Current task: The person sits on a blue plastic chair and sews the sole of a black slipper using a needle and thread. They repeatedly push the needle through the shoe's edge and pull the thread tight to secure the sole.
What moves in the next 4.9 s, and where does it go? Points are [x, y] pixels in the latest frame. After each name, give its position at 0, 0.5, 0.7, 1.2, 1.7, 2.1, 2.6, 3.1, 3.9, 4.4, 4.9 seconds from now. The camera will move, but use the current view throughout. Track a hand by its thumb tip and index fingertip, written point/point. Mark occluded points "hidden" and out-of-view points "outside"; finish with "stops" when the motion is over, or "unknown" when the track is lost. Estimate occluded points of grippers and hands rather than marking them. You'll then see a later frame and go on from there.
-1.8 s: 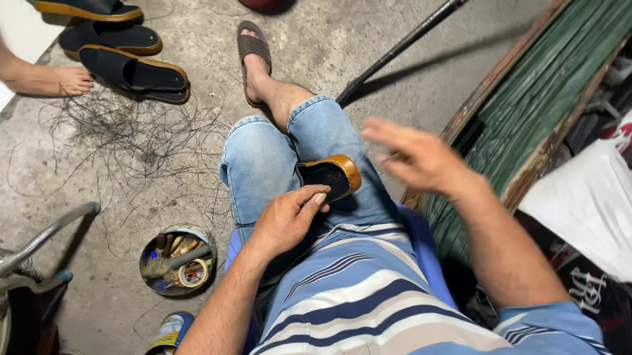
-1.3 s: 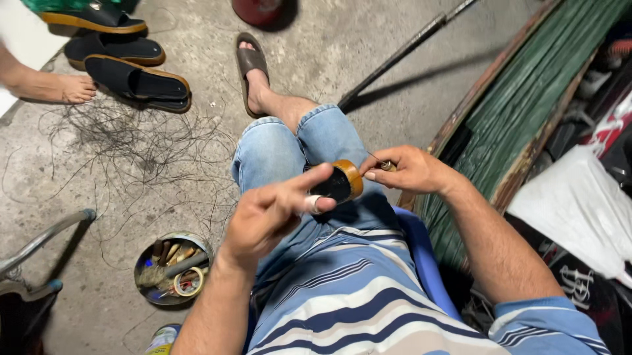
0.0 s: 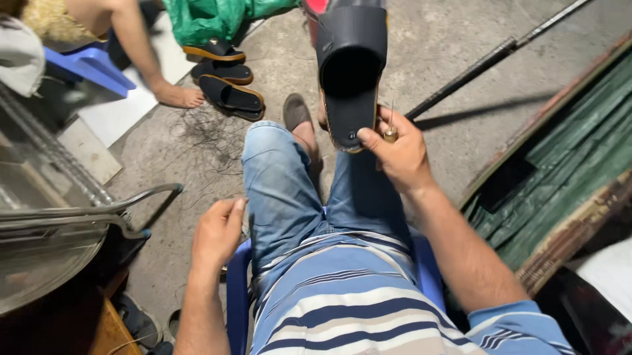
black slipper with tan sole: [352, 74] [315, 92] [313, 98] [301, 115] [313, 153] [307, 153] [304, 148] [303, 148] [306, 146] [303, 140] [309, 143]
wooden-handled sewing awl: [391, 131] [357, 161] [349, 168] [339, 182] [340, 161] [326, 150] [351, 169] [351, 168] [359, 164] [357, 165] [383, 151]
black sewing thread: [272, 182] [266, 170] [266, 164] [261, 176] [277, 182] [267, 176] [267, 176] [267, 176] [264, 179] [265, 169] [265, 170]
left hand: [242, 201]/[248, 202] [328, 183]/[294, 143] [320, 188]/[309, 161] [308, 206]/[306, 189] [103, 235]/[104, 233] [327, 194]/[320, 172] [324, 178]/[322, 173] [325, 175]/[324, 170] [335, 170]/[337, 165] [329, 168]/[335, 162] [331, 164]/[340, 152]
right hand: [357, 130]/[368, 108] [327, 161]/[334, 141] [319, 171]/[329, 150] [308, 185]/[321, 163] [324, 170]/[327, 155] [314, 163]/[318, 152] [350, 173]/[332, 166] [350, 171]/[333, 166] [352, 166]/[343, 162] [347, 168]/[338, 164] [394, 160]/[367, 150]

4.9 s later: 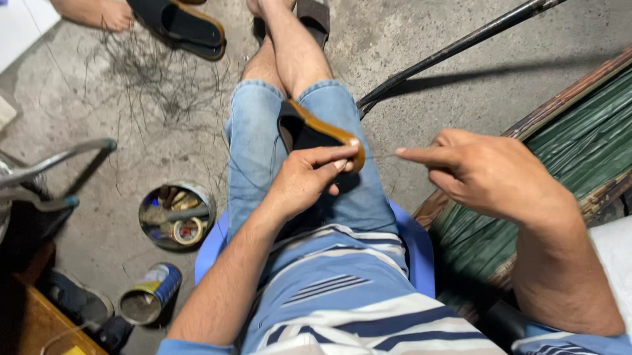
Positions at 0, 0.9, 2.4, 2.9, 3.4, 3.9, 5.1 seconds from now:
black slipper with tan sole: [318, 134] [303, 137] [305, 136] [301, 141] [306, 137] [307, 133] [312, 134]
wooden-handled sewing awl: [420, 159] [343, 180] [375, 160] [371, 169] [365, 169] [376, 166] [392, 161]
left hand: [346, 165]/[358, 148] [314, 181]/[310, 157] [331, 186]/[326, 154] [187, 184]/[164, 177] [336, 177]/[334, 173] [344, 171]/[344, 167] [332, 159]/[343, 145]
right hand: [435, 173]/[397, 153] [323, 183]/[317, 177] [355, 171]/[357, 166] [368, 175]/[338, 165] [366, 177]/[349, 169] [367, 168]/[353, 162] [378, 174]/[366, 143]

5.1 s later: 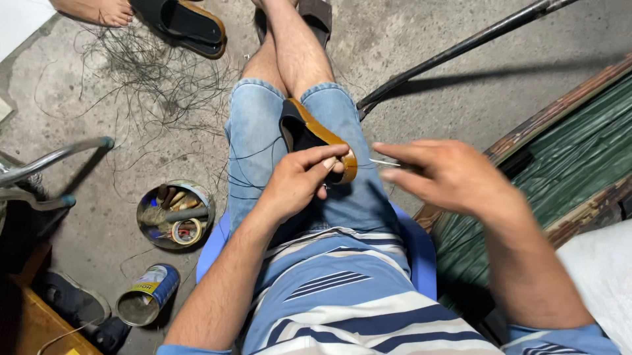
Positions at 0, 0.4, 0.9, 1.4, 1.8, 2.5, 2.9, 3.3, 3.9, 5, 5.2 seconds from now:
black slipper with tan sole: [316, 136] [311, 138] [308, 141] [305, 140] [305, 140] [305, 140] [305, 140] [306, 137] [306, 136] [306, 148] [307, 149]
wooden-handled sewing awl: [397, 165] [380, 169] [573, 73] [372, 153] [389, 156] [366, 124] [364, 162] [366, 164] [373, 171] [363, 207] [400, 197]
left hand: [336, 162]/[347, 147] [331, 191]/[331, 149] [314, 180]/[318, 169] [313, 223]/[327, 225] [334, 202]/[319, 152] [231, 156]/[251, 156] [317, 189]/[315, 175] [336, 181]/[334, 177] [342, 179]/[344, 176] [330, 203]/[344, 187] [330, 196]/[344, 178]
right hand: [384, 179]/[371, 146] [358, 174]/[351, 177] [524, 63]/[500, 67] [350, 157]/[349, 155] [362, 170]/[354, 163] [361, 129]/[339, 120] [356, 167]/[337, 164] [367, 174]/[341, 168] [363, 175]/[352, 169] [357, 214]/[346, 201] [399, 205]/[371, 183]

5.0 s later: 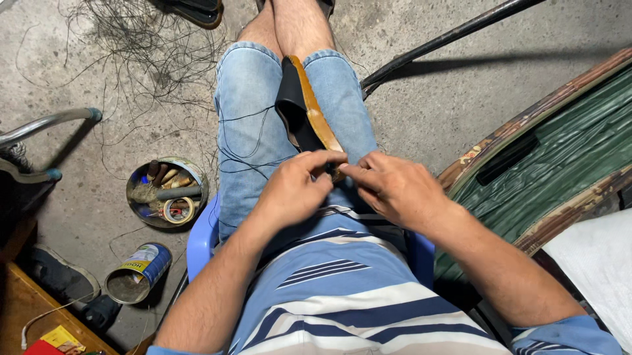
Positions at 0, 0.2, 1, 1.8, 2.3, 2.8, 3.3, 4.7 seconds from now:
black slipper with tan sole: [306, 113] [308, 115] [302, 121] [296, 120] [291, 128] [291, 128] [302, 122] [299, 114]
wooden-handled sewing awl: [365, 179] [405, 169] [369, 185] [626, 68] [363, 158] [377, 161] [377, 160] [367, 166]
left hand: [330, 176]/[345, 158] [331, 167]/[345, 149] [321, 183]/[313, 140] [300, 184]/[307, 172] [280, 206]/[297, 216] [230, 162]/[237, 138] [309, 168]/[319, 146] [337, 172]/[339, 168]
right hand: [359, 188]/[347, 173] [403, 177]/[374, 155] [354, 171]/[345, 169] outside [339, 165]/[336, 160] [352, 162]/[346, 159] [355, 164]/[352, 161] [361, 172]/[347, 163]

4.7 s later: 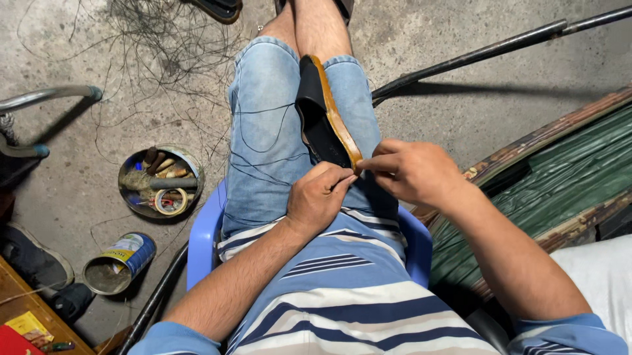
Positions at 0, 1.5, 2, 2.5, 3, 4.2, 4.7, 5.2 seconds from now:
black slipper with tan sole: [325, 113] [331, 99] [329, 104] [326, 101] [322, 101] [326, 101] [326, 102] [325, 96]
wooden-handled sewing awl: [383, 172] [372, 181] [387, 184] [376, 179] [587, 122] [381, 165] [370, 173] [372, 177]
left hand: [353, 175]/[355, 171] [328, 171]/[331, 153] [325, 172]/[347, 155] [317, 193]/[324, 150] [314, 176]/[319, 170] [320, 179]/[329, 174] [324, 185]/[326, 163] [343, 175]/[343, 172]
right hand: [377, 177]/[363, 167] [357, 180]/[351, 170] [381, 191]/[369, 163] [354, 173]/[351, 179] [618, 86]/[612, 89] [363, 169]/[355, 154] [367, 180]/[347, 166] [364, 179]/[353, 171]

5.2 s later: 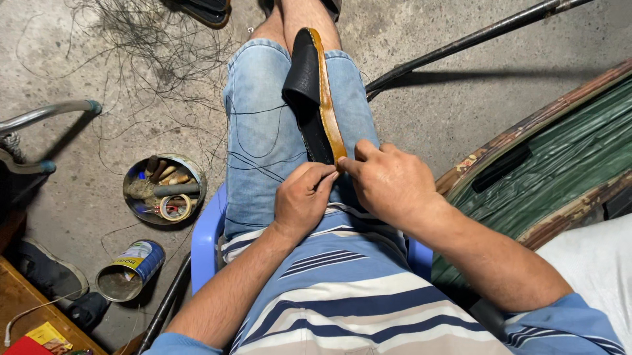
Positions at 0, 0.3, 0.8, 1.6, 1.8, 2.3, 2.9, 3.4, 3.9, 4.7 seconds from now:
black slipper with tan sole: [313, 96] [314, 99] [320, 103] [319, 103] [316, 103] [313, 103] [313, 108] stops
wooden-handled sewing awl: [363, 173] [364, 172] [362, 180] [387, 180] [373, 173] [332, 188] [390, 152] [369, 167] [374, 166] [361, 174]
left hand: [335, 172]/[336, 169] [337, 170]/[337, 169] [319, 192]/[317, 193] [319, 175]/[341, 160] [327, 184]/[337, 160] [312, 198]/[314, 159] [307, 190]/[316, 183] [241, 200]/[256, 214] [315, 178]/[325, 162] [318, 187]/[317, 170]
right hand: [356, 175]/[345, 168] [356, 170]/[346, 163] [352, 183]/[342, 174] [373, 187]/[360, 171] [349, 182]/[347, 179] [326, 192]/[317, 182] [401, 150]/[397, 128] [346, 171]/[340, 168] [350, 174]/[348, 171] [358, 181]/[342, 172]

